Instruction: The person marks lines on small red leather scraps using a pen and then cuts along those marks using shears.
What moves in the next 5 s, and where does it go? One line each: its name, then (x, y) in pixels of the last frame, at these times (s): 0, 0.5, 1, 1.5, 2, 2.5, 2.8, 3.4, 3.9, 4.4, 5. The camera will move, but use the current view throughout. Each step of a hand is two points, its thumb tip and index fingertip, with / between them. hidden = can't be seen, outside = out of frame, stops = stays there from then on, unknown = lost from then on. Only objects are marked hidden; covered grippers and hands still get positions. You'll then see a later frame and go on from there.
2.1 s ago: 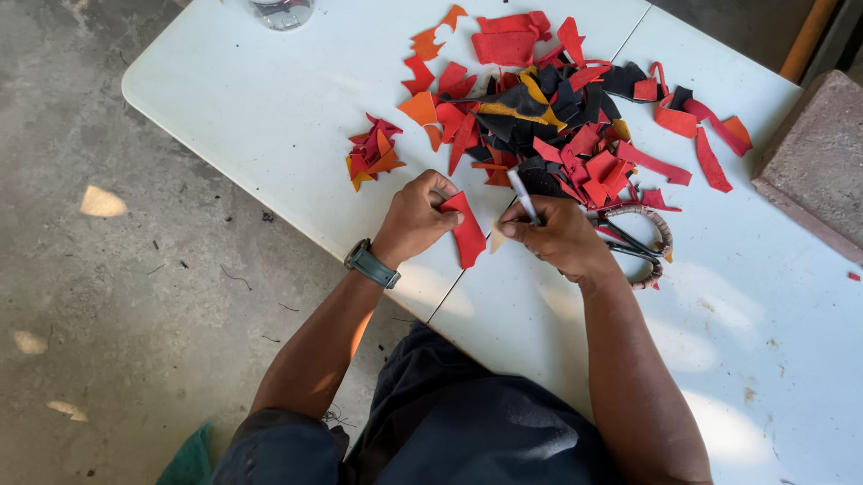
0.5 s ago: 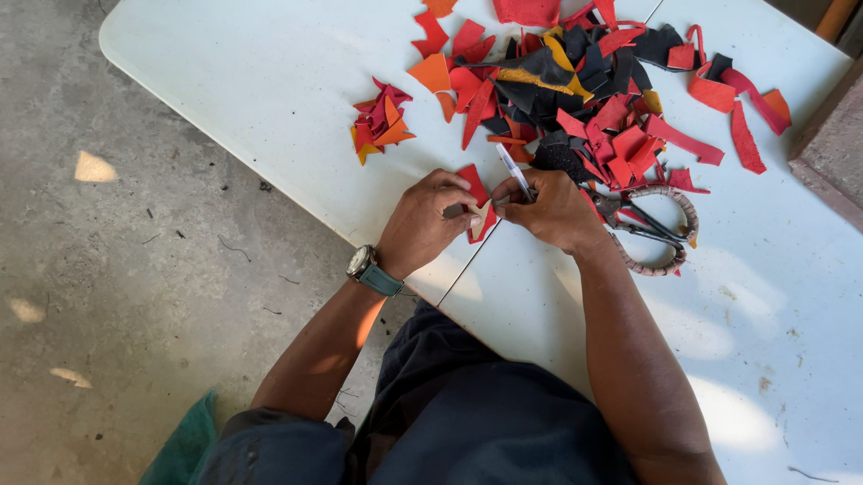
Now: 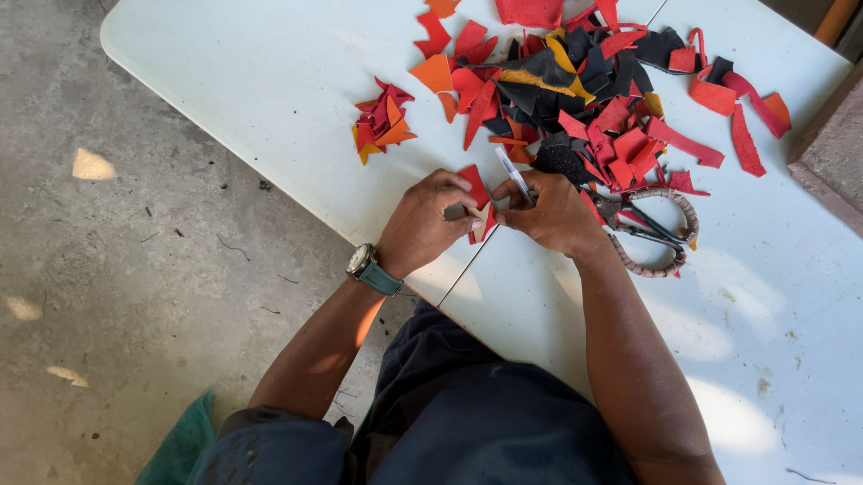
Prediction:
clear ballpoint pen: (515, 175) (515, 175) (515, 175) (516, 176) (518, 175) (518, 173) (553, 147) (497, 183) (485, 204) stops
left hand: (480, 221)/(474, 216) (481, 223)/(470, 168) (479, 225)/(470, 213) (479, 224)/(467, 177) (478, 226)/(469, 187) (472, 232)/(476, 231) (490, 250)/(494, 240) (517, 259)/(519, 249) (530, 251)/(531, 234) (527, 253)/(532, 233) (529, 248)/(538, 223)
right hand: (498, 220)/(502, 202) (499, 222)/(502, 194) (500, 219)/(503, 199) (501, 219)/(503, 199) (498, 208)/(502, 196) (497, 207)/(504, 195) (533, 143)/(522, 146) (476, 205)/(482, 196) (468, 228)/(480, 224) (485, 234)/(492, 224) (474, 222)/(487, 218)

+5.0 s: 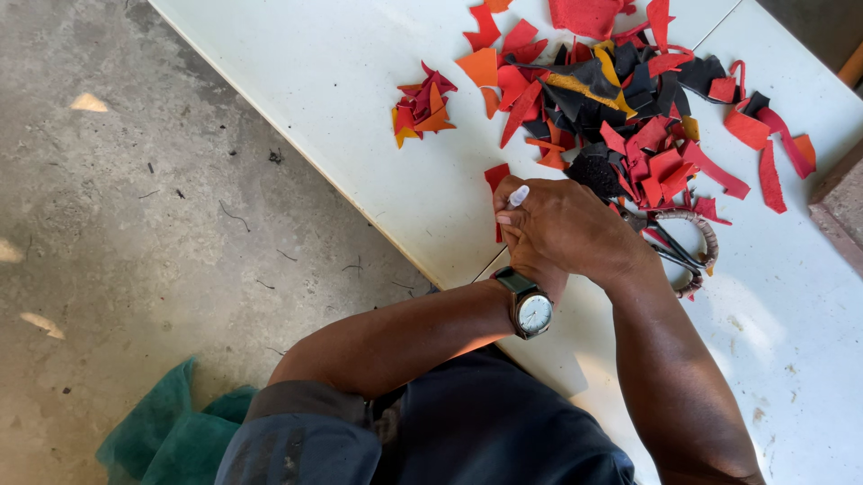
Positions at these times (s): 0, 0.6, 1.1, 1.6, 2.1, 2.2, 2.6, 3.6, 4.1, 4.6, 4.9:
clear ballpoint pen: (516, 199) (512, 185) (526, 180) (529, 177) (533, 176) (533, 176) (537, 175) (602, 199) (604, 218) (606, 238) (606, 238)
left hand: (539, 252)/(550, 229) (532, 266)/(537, 248) (528, 267)/(530, 257) (526, 273)/(526, 256) (526, 270)/(528, 251) (523, 268)/(526, 252) (528, 273)/(526, 247) (498, 234)/(503, 232) (497, 227)/(503, 228) stops
right hand: (504, 219)/(516, 216) (503, 208)/(514, 195) (505, 199)/(515, 194) (511, 197)/(526, 189) (511, 202)/(532, 194) (513, 198)/(530, 194) (519, 195)/(530, 191) (556, 195)/(569, 188) (558, 225)/(532, 210) (603, 236)/(585, 224) (601, 234)/(575, 215)

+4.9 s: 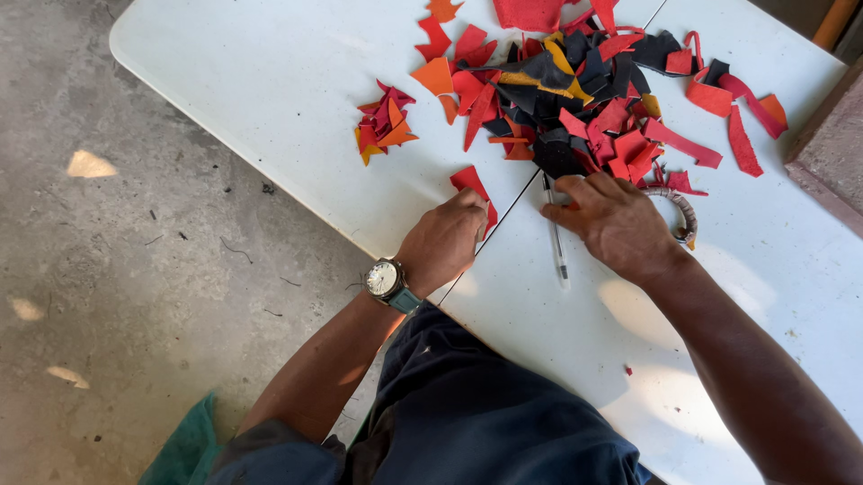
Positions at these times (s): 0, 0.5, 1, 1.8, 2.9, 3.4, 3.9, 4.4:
red leather scrap: (473, 187) (471, 186) (472, 185) (475, 186) (483, 217) (483, 217) (484, 216) (472, 202)
clear ballpoint pen: (554, 226) (529, 235) (550, 205) (544, 216) (510, 261) (517, 253) (514, 250) (544, 223)
left hand: (471, 229)/(476, 232) (473, 223)/(472, 231) (471, 224)/(473, 226) (469, 221)/(475, 223) (469, 223)/(465, 230) (468, 220)/(467, 225) (469, 219)/(465, 223) (465, 226)/(459, 219)
right hand: (575, 224)/(546, 209) (548, 241)/(541, 225) (516, 205)/(523, 199) (509, 214)/(512, 207) (488, 254)/(493, 244) (494, 251)/(499, 244) (494, 250)/(498, 244) (521, 237)/(532, 232)

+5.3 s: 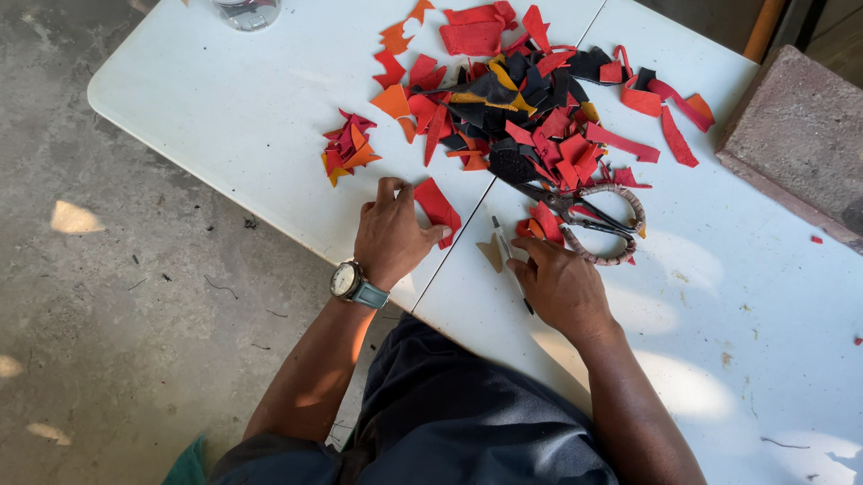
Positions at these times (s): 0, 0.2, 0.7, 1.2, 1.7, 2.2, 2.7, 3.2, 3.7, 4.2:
red leather scrap: (438, 210) (448, 205) (458, 180) (455, 137) (464, 115) (467, 115) (464, 122) (458, 122) (481, 145) (490, 149)
shears with wrapped handles: (574, 210) (570, 203) (568, 216) (600, 213) (516, 227) (508, 219) (511, 221) (510, 220) (517, 226) (514, 226)
left hand: (444, 232)/(409, 185) (450, 227)/(431, 174) (460, 197)/(450, 193) (471, 166)/(470, 151) (481, 141)/(479, 138) (488, 138)/(479, 144) (485, 145)/(482, 145) (479, 145)/(478, 142) (499, 157)/(497, 163) (507, 161)/(513, 168)
right hand: (513, 263)/(518, 243) (563, 237)/(558, 224) (616, 246)/(607, 214) (582, 257)/(589, 239) (484, 247)/(487, 244) (475, 240)/(482, 235) (483, 237)/(492, 246) (490, 245)/(498, 254) (498, 251)/(494, 248) (493, 245)/(494, 252)

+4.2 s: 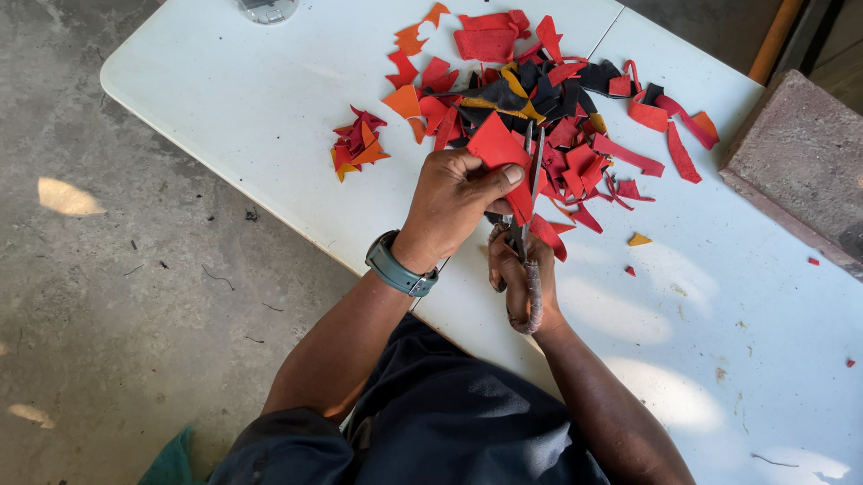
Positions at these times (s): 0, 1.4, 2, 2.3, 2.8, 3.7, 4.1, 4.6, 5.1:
red leather scrap: (503, 158) (509, 131) (546, 135) (553, 135) (548, 139) (552, 147) (567, 164) (583, 178) (621, 152)
shears with wrapped handles: (519, 234) (579, 224) (536, 221) (539, 215) (539, 217) (554, 221) (565, 228) (576, 232) (582, 221)
left hand: (519, 169)/(523, 177) (487, 142)/(481, 132) (519, 140)/(508, 141) (528, 143)/(511, 150) (513, 141)/(522, 149) (518, 139)/(519, 148) (538, 150)/(534, 143) (555, 166)/(543, 160) (567, 159)/(545, 165)
right hand: (496, 252)/(497, 258) (548, 229)/(543, 247) (507, 243)/(508, 233) (509, 238)/(511, 222) (513, 241)/(516, 236) (532, 242)/(546, 250) (541, 267)/(546, 250) (554, 266)/(561, 254) (549, 248)/(557, 252)

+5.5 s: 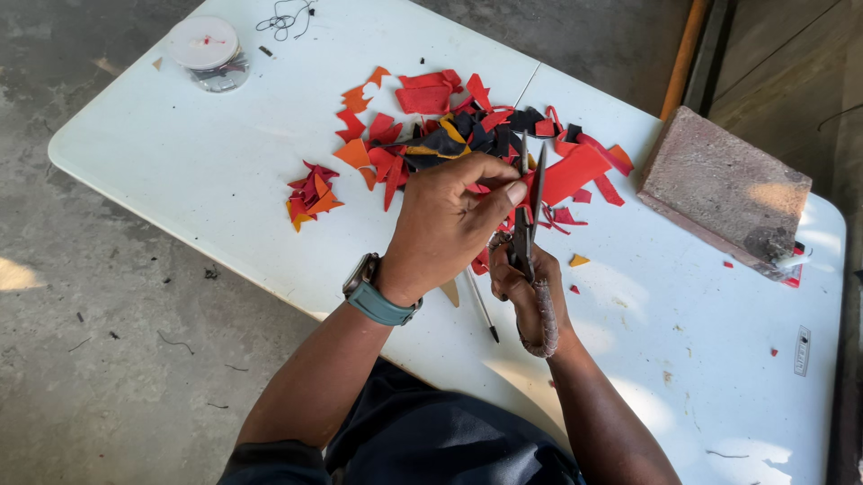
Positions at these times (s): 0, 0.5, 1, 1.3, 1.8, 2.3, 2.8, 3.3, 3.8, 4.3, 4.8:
red leather scrap: (560, 179) (569, 182) (567, 182) (544, 193) (517, 205) (505, 176) (496, 133) (494, 138) (491, 140) (499, 167) (506, 179)
shears with wrapped handles: (525, 248) (532, 246) (540, 246) (537, 245) (616, 203) (592, 186) (510, 229) stops
left hand: (515, 191)/(514, 185) (529, 196)/(530, 195) (530, 194)/(526, 194) (532, 192)/(526, 191) (522, 234)/(514, 203) (502, 191)/(495, 187) (484, 142)/(482, 124) (486, 146)/(479, 134) (485, 149)/(478, 134) (490, 152)/(485, 157) (502, 165)/(498, 167)
right hand: (500, 275)/(501, 276) (504, 273)/(503, 267) (510, 271)/(517, 275) (510, 272)/(513, 284) (531, 231)/(562, 223) (516, 197)/(532, 203) (481, 253)/(482, 238) (481, 253)/(483, 239) (481, 243)/(485, 252) (484, 255)/(486, 255) (489, 247)/(485, 246)

